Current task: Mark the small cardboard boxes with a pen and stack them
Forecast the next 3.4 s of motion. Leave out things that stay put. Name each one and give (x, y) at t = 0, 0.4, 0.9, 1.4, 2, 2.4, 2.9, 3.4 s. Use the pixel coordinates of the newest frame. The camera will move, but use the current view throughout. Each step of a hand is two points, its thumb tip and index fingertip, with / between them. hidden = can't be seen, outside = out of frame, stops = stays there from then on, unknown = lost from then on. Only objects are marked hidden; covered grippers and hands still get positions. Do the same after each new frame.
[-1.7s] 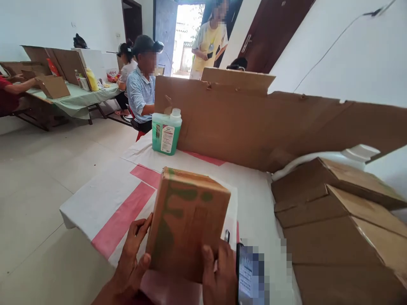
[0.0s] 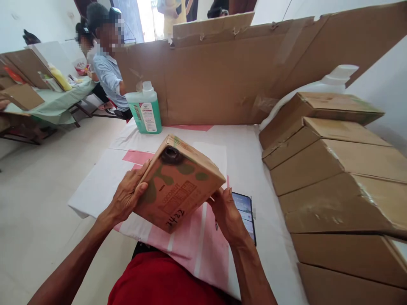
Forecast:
black and clear pen: (209, 182) (209, 182) (209, 182) (213, 196) (198, 173) (192, 173) (207, 173) (224, 187)
green-printed coconut cardboard box: (178, 184) (177, 207) (172, 209) (173, 209) (186, 221) (184, 220) (185, 219) (183, 213)
left hand: (146, 184)/(149, 164) (151, 190)/(158, 184) (159, 180)/(155, 166) (166, 173)/(168, 162) (176, 182)/(177, 166) (176, 182)/(179, 166) stops
right hand: (225, 186)/(202, 176) (206, 192)/(197, 184) (208, 198)/(197, 197) (220, 209)/(218, 212) (189, 169)/(187, 169) (184, 172)/(182, 173) (197, 170)/(196, 172) (225, 192)/(229, 200)

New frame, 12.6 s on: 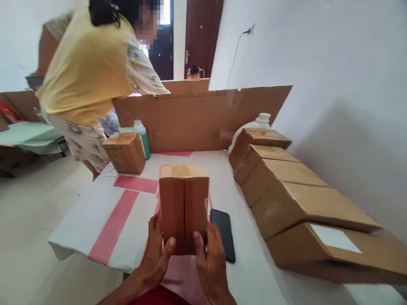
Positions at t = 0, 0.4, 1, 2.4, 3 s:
narrow plain cardboard box: (184, 209) (165, 206) (165, 206) (153, 212) (155, 211)
right hand: (198, 232)/(197, 223) (190, 222)/(189, 217) (189, 196)/(186, 205) (185, 189)/(179, 191) (188, 189)/(180, 193)

